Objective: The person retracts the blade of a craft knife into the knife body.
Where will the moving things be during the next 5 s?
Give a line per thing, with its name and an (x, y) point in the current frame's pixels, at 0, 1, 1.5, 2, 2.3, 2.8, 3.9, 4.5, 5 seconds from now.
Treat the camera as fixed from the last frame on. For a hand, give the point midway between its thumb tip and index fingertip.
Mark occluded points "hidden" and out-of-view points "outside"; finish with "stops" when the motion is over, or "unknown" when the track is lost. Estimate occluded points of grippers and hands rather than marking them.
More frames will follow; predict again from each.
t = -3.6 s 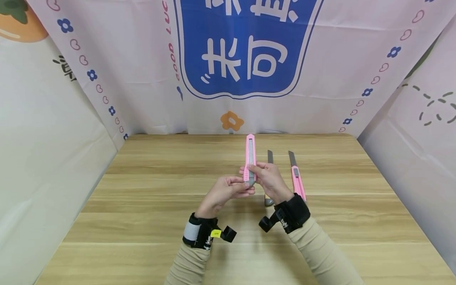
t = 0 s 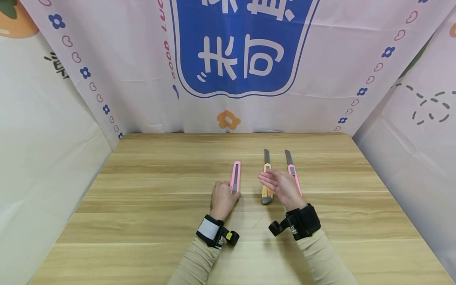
yellow craft knife: (267, 185) (267, 185) (267, 185) (262, 183) (262, 182) (262, 180) (260, 175) (257, 175) (255, 172)
left hand: (230, 191) (228, 181) (227, 178) (228, 178) (228, 178) (232, 178) (250, 188) stops
right hand: (262, 169) (261, 183) (259, 183) (258, 185) (260, 184) (260, 182) (254, 177) (250, 177) (247, 175)

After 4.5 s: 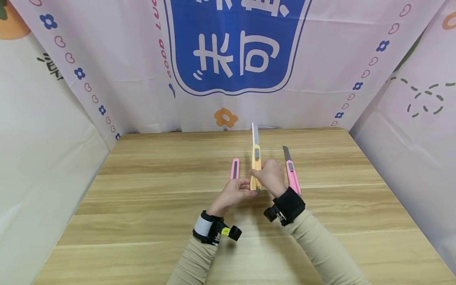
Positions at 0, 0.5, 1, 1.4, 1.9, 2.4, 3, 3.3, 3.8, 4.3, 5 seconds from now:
right hand: (249, 173) (246, 172) (247, 158) (246, 152) (247, 147) (245, 146) stops

